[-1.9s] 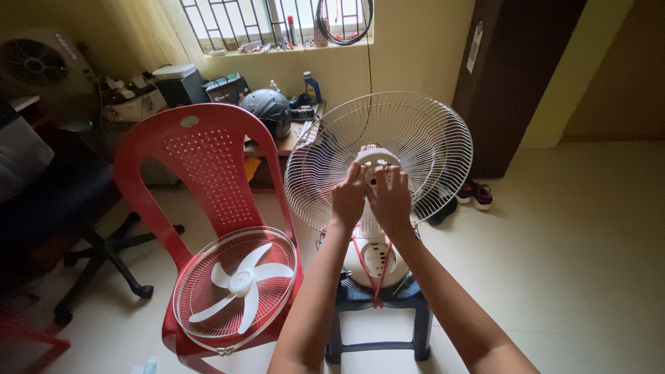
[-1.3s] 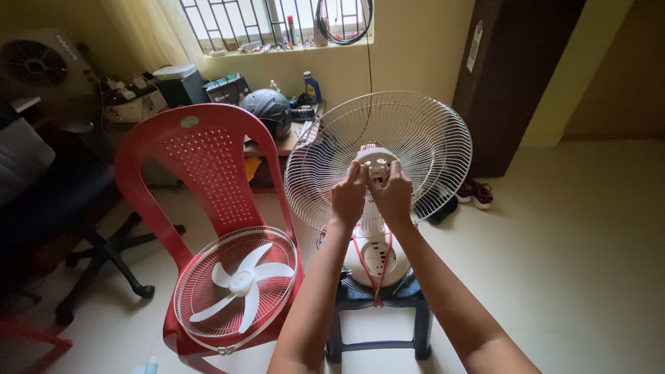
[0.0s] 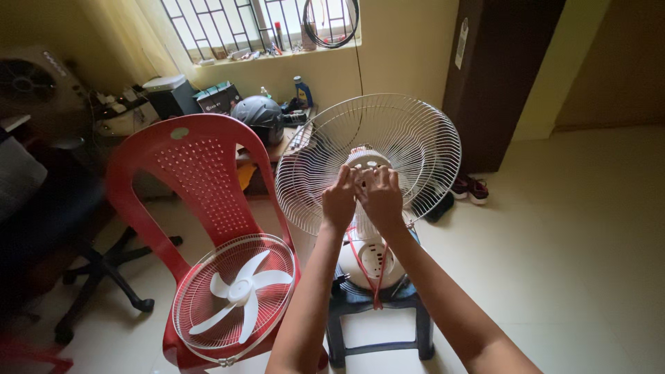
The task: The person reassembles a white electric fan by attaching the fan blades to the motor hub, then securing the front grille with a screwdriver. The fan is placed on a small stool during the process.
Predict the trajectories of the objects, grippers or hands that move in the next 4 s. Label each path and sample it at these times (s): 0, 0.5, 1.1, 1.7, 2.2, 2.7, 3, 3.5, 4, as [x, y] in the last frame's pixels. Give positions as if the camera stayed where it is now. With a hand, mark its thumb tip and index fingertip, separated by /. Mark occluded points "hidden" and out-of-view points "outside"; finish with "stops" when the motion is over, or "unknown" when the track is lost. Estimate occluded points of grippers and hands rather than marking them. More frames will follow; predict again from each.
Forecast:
left hand: [351, 184]/[351, 170] [349, 191]/[353, 172] [283, 196]/[275, 181] [282, 193]/[275, 176] [348, 195]/[347, 177] [352, 189]/[350, 177] stops

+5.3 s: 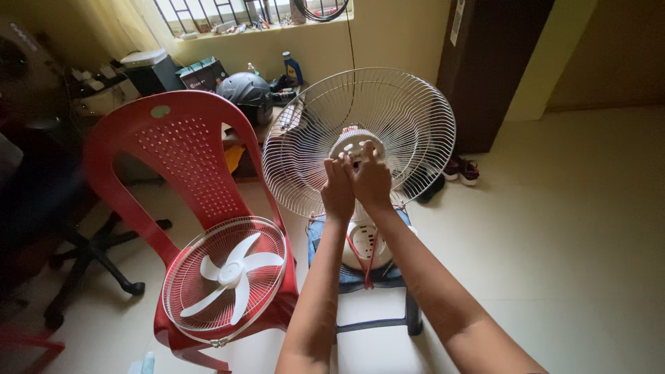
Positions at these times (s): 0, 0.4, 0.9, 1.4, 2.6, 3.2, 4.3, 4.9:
white five-blade fan propeller: [232, 273] [232, 273] [232, 273] [232, 273] [232, 273] [232, 273] [208, 241] [391, 212]
left hand: [344, 172]/[341, 156] [346, 175]/[338, 157] [346, 170]/[338, 159] [292, 193]/[267, 181] [340, 241]/[327, 209] [338, 273]/[320, 243] [259, 275]/[229, 271] [367, 255]/[350, 237]
right hand: [346, 155]/[367, 141] [346, 160]/[360, 155] [343, 156]/[359, 151] [443, 154]/[467, 144] [411, 198]/[420, 184] [381, 235]/[385, 214] [346, 253]/[345, 229] [380, 230]/[410, 193]

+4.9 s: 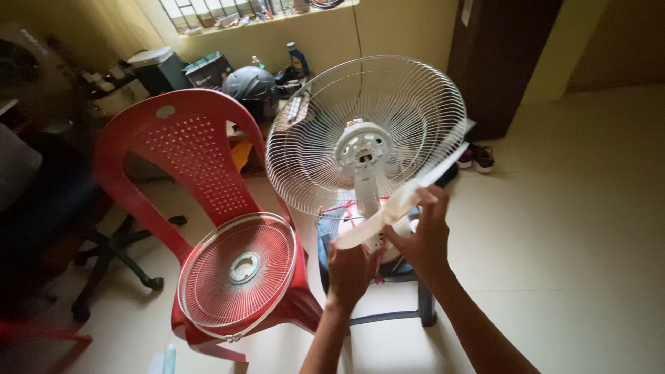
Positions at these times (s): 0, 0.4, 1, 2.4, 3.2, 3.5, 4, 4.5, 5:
white five-blade fan propeller: [398, 206] [436, 195] [409, 166] [370, 167] [363, 161] stops
left hand: [375, 250]/[357, 232] [287, 193]/[265, 175] [324, 213]/[317, 207] [283, 152]/[279, 121] [346, 59]/[331, 71] [344, 60]/[327, 70] [356, 69]/[330, 69] [365, 86]/[332, 63] [365, 91]/[331, 67]
right hand: [387, 224]/[416, 186] [415, 213]/[465, 183] [401, 188]/[420, 154] [368, 183]/[366, 146] [345, 180]/[361, 144] [345, 168]/[385, 148] [348, 177]/[362, 158] [369, 177]/[361, 157] [360, 172]/[364, 154]

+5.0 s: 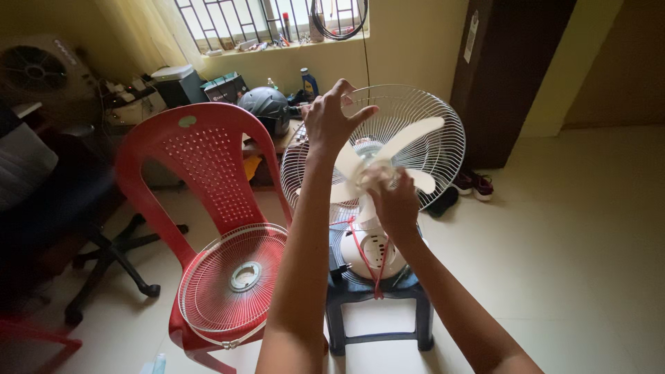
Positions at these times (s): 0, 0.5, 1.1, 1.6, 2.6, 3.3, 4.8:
white round blade cap: hidden hidden hidden hidden [417, 246] [419, 207] [376, 183]
left hand: [382, 111]/[351, 88] [365, 141]/[351, 88] [367, 157]/[345, 80] [369, 157]/[343, 108] [370, 154]/[358, 144] stops
right hand: [371, 186]/[376, 169] [374, 186]/[372, 164] [373, 188]/[376, 163] [378, 191]/[378, 166] [418, 237]/[418, 229] [421, 220]/[427, 206] [369, 193]/[376, 183]

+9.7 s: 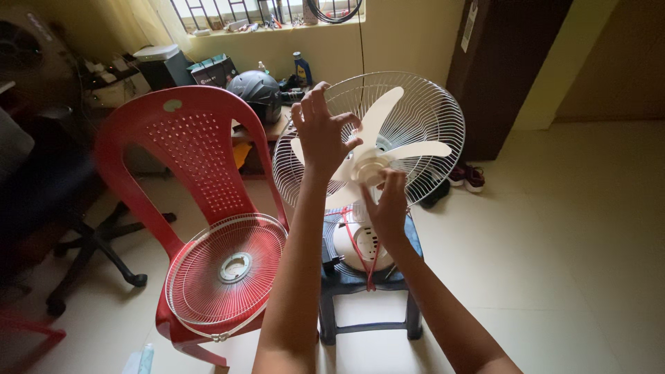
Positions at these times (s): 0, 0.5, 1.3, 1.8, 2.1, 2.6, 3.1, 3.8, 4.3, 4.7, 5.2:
right hand: [365, 185]/[378, 172] [363, 182]/[378, 170] [366, 178]/[376, 168] [365, 176]/[376, 171] [364, 180]/[381, 169] [362, 176]/[375, 169] [365, 181]/[371, 173] [359, 174]/[365, 167] [362, 177]/[371, 166] [361, 169]/[376, 157] [372, 178]/[369, 171]

